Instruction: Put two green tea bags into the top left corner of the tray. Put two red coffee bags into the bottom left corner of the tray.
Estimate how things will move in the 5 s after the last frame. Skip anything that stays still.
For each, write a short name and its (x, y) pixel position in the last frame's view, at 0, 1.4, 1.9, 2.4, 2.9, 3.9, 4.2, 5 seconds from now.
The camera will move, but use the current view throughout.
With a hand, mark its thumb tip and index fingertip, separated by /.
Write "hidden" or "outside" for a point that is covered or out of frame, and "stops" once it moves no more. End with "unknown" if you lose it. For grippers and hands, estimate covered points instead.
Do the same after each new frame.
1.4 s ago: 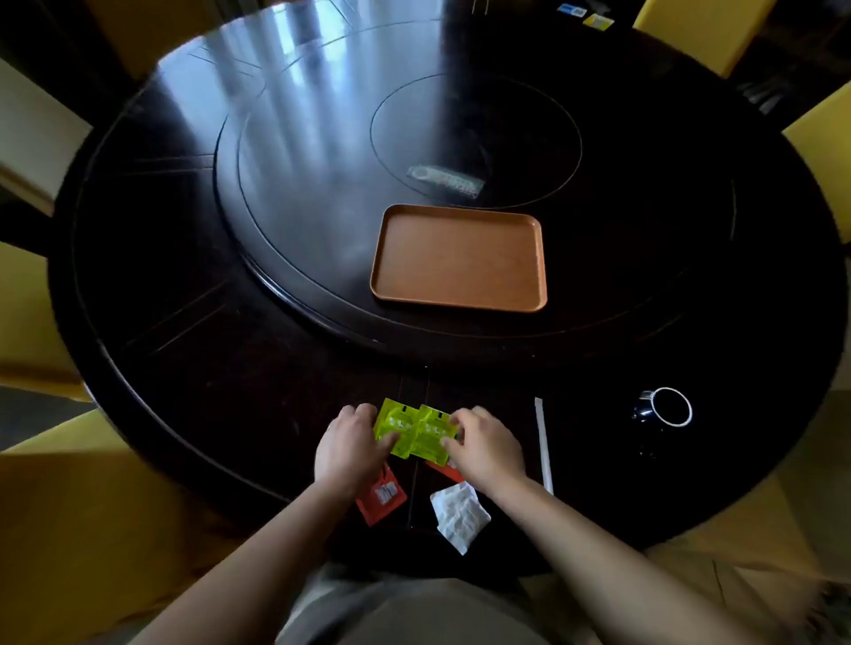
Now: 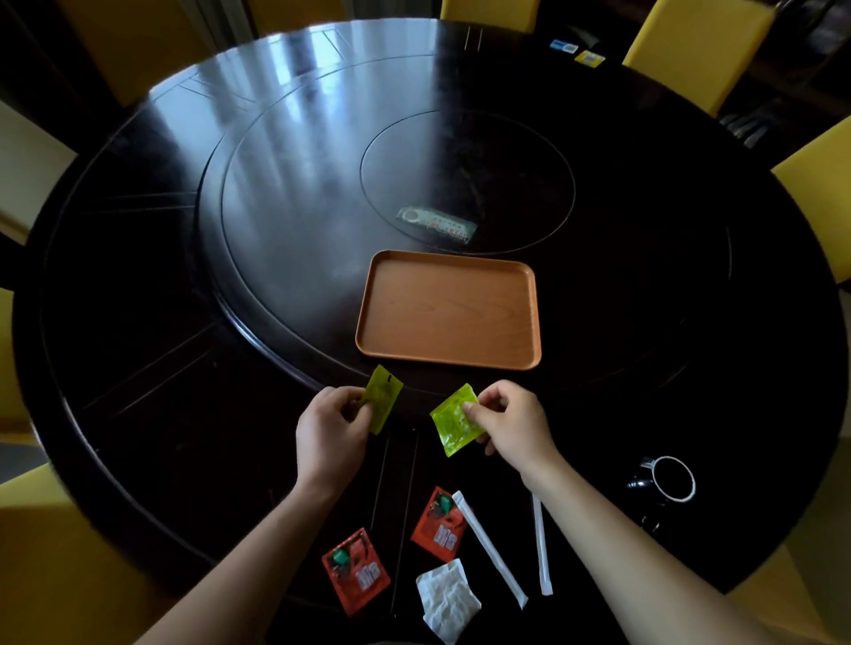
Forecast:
green tea bag: (380, 399) (411, 315) (409, 307) (396, 283) (396, 279) stops
green tea bag: (457, 419) (464, 319) (452, 310) (436, 284) (434, 280) stops
left hand: (368, 406)/(371, 400) (401, 339)/(421, 320) (405, 339)/(412, 321) (394, 308)/(400, 293) (393, 306)/(396, 292) (402, 301)/(398, 294) (385, 376)/(388, 365) (357, 591)/(334, 519)
right hand: (467, 407)/(479, 412) (474, 336)/(470, 318) (454, 324)/(456, 306) (432, 295)/(439, 281) (427, 289)/(435, 274) (438, 299)/(447, 287) (458, 365)/(462, 353) (444, 529)/(430, 485)

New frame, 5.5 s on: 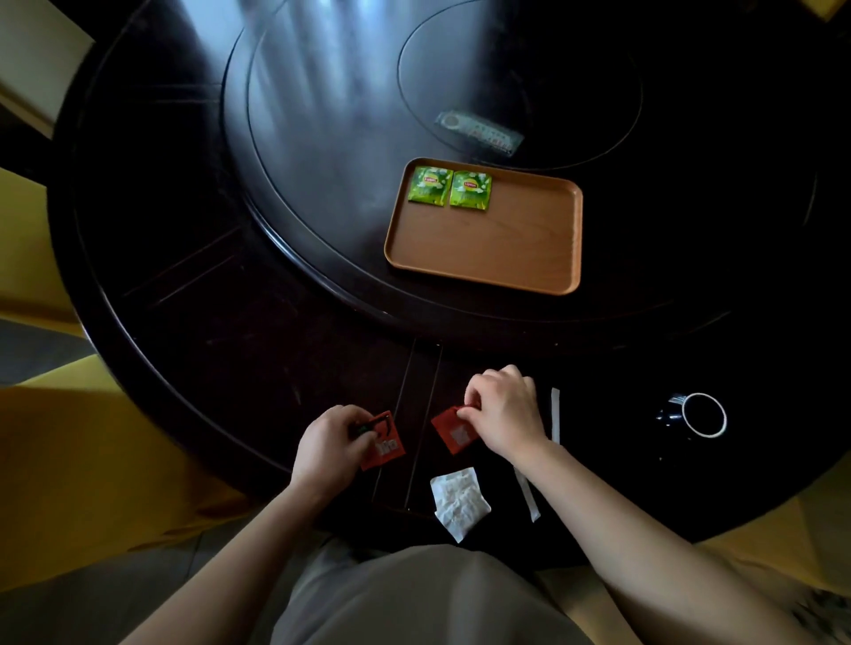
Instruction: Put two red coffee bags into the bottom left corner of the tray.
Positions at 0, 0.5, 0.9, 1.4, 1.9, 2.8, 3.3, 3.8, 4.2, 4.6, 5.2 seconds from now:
red coffee bag: (378, 440) (395, 366) (420, 233) (440, 232) (446, 237) (444, 237) (435, 234) (426, 224) stops
red coffee bag: (455, 428) (463, 372) (495, 265) (486, 268) (495, 265) (490, 257) (483, 250) (468, 238) (467, 235) stops
left hand: (376, 434)/(375, 423) (390, 357)/(389, 355) (421, 236)/(415, 238) (422, 263)/(422, 259) (442, 255)/(440, 244) (443, 259)/(441, 245) (431, 258)/(431, 246) (420, 249)/(424, 234) (425, 242)/(423, 239) (426, 241)/(423, 238) (423, 241)/(425, 231)
right hand: (457, 408)/(471, 405) (471, 358)/(486, 361) (507, 246)/(518, 249) (502, 254)/(511, 245) (499, 267)/(497, 247) (509, 258)/(498, 242) (484, 259)/(494, 239) (462, 245)/(475, 228) stops

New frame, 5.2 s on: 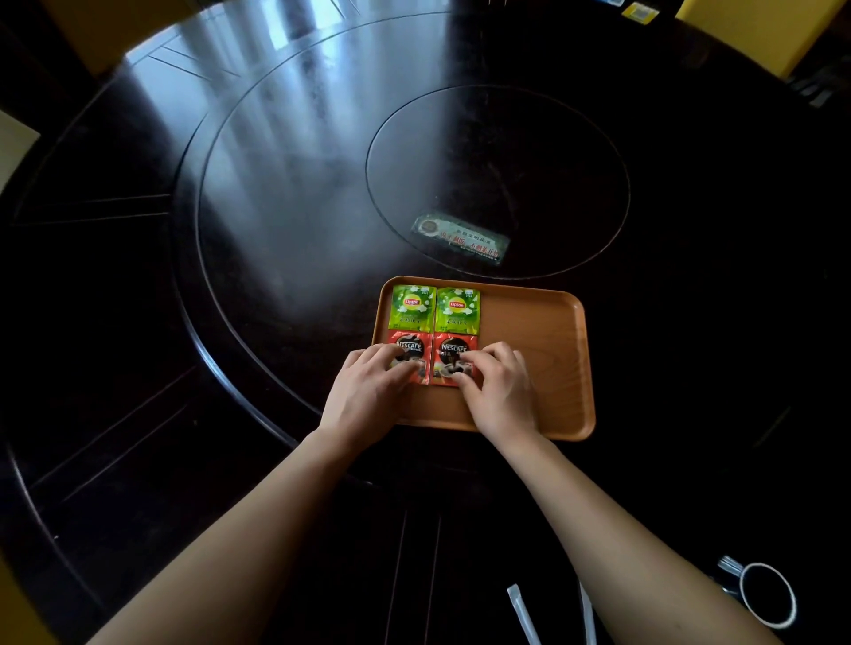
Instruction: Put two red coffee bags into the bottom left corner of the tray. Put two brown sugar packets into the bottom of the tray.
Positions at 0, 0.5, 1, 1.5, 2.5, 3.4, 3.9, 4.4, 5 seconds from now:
brown and white sugar packet: hidden outside outside outside (437, 642) (412, 409) (428, 416) (409, 411) (408, 403)
brown and white sugar packet: hidden outside outside outside (539, 633) (478, 414) (493, 418) (472, 411) (456, 411)
left hand: (408, 385)/(410, 368) (427, 547)/(433, 532) outside outside (427, 619)/(420, 623) (402, 421)/(403, 420) (395, 439)/(412, 417) (400, 450)/(413, 410) (403, 456)/(411, 414)
right hand: (458, 377)/(467, 357) (539, 497)/(539, 483) outside outside (552, 606)/(561, 613) (500, 420)/(506, 417) (514, 415)/(518, 415) (492, 421)/(496, 420) (454, 424)/(472, 403)

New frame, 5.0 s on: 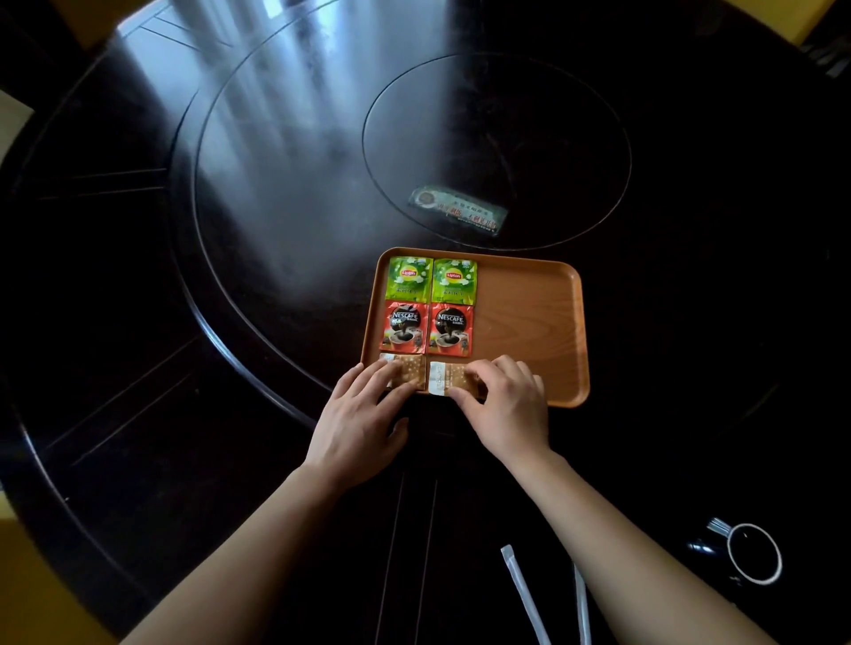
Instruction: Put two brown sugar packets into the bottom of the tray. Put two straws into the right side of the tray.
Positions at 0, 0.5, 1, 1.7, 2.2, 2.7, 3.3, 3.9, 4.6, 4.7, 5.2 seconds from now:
white paper-wrapped straw: (528, 600) (528, 600) (528, 600) (528, 600) (528, 600) (541, 630) (525, 618) (485, 532) (492, 344) (495, 332) (499, 332)
white paper-wrapped straw: (582, 602) (582, 602) (582, 602) (582, 602) (582, 602) (586, 601) (592, 603) (608, 540) (563, 352) (555, 336) (534, 327)
left hand: (400, 422)/(408, 382) (405, 417)/(412, 381) (406, 415)/(410, 382) (404, 444)/(407, 417) (503, 583)/(491, 578) (564, 605)/(527, 615) (523, 606)/(524, 629) (494, 522)/(497, 531) (501, 326)/(497, 329) (502, 314)/(498, 318) (503, 321)/(497, 310)
right hand: (450, 391)/(468, 372) (449, 381)/(471, 365) (449, 377)/(471, 361) (493, 411)/(502, 407) (611, 579)/(614, 586) (592, 591)/(618, 600) (598, 606)/(604, 610) (609, 547)/(616, 560) (565, 351)/(566, 361) (557, 337)/(559, 346) (538, 326)/(543, 325)

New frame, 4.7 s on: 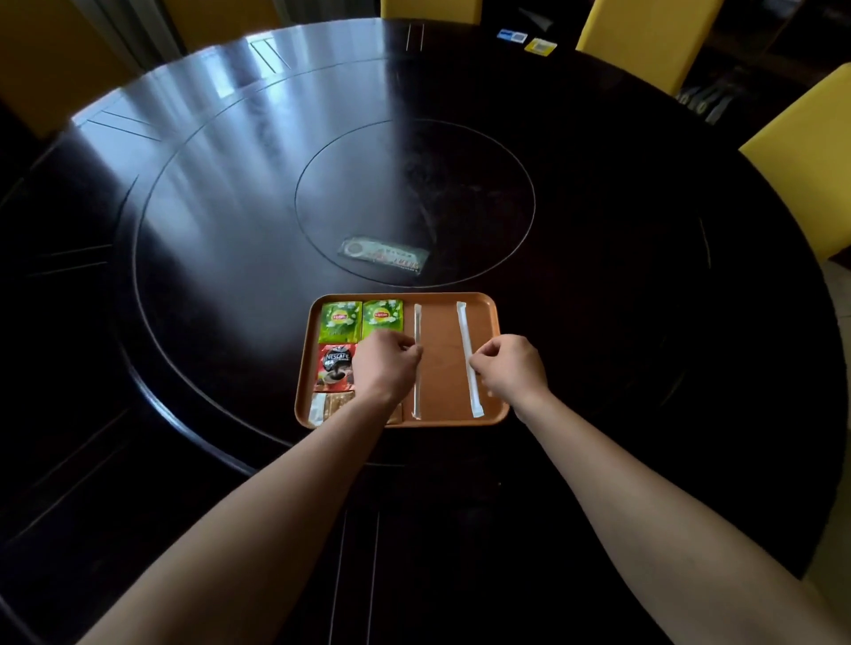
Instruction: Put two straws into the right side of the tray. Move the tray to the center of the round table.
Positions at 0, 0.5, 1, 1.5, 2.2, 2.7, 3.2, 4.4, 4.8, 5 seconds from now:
white paper-wrapped straw: (418, 362) (426, 366) (428, 363) (429, 361) (431, 177) stops
white paper-wrapped straw: (469, 359) (457, 358) (457, 364) (456, 362) (450, 178) stops
brown rectangular tray: (402, 359) (402, 359) (402, 359) (402, 359) (402, 358) (403, 343) (403, 297) (407, 211) (406, 206) (406, 202)
left hand: (419, 344)/(418, 348) (427, 351)/(421, 341) (434, 367)/(428, 352) (433, 363)/(428, 338) (311, 380)/(300, 373) (307, 370)/(313, 368) (317, 324)/(319, 322) (333, 234)/(334, 237) (356, 270)/(338, 227) (355, 261)/(335, 225)
right hand: (472, 360)/(474, 368) (460, 352)/(465, 350) (456, 367)/(457, 345) (454, 361)/(454, 348) (508, 380)/(518, 381) (507, 366)/(511, 374) (497, 317)/(501, 325) (489, 229)/(493, 239) (463, 259)/(485, 239) (464, 253)/(488, 234)

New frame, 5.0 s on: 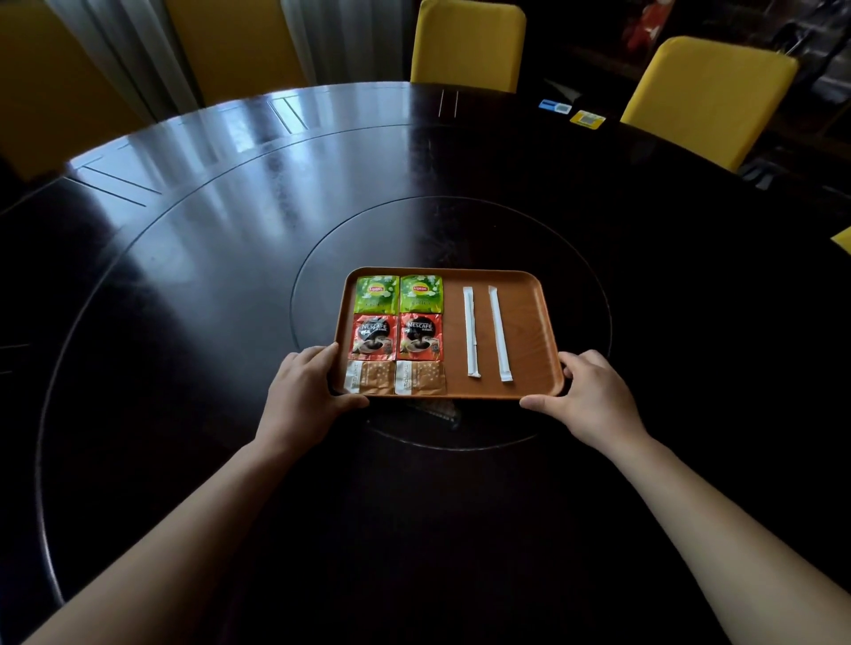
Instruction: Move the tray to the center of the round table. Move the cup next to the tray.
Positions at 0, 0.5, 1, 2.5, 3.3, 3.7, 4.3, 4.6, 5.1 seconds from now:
brown rectangular tray: (445, 332) (445, 297) (446, 272) (487, 331) stops
left hand: (364, 401)/(341, 346) (369, 356)/(350, 328) (374, 329)/(352, 316) outside/(544, 644) outside/(566, 643) outside outside outside outside/(558, 641)
right hand: (521, 399)/(552, 369) (513, 352)/(540, 333) (510, 323)/(534, 308) outside outside outside outside outside outside

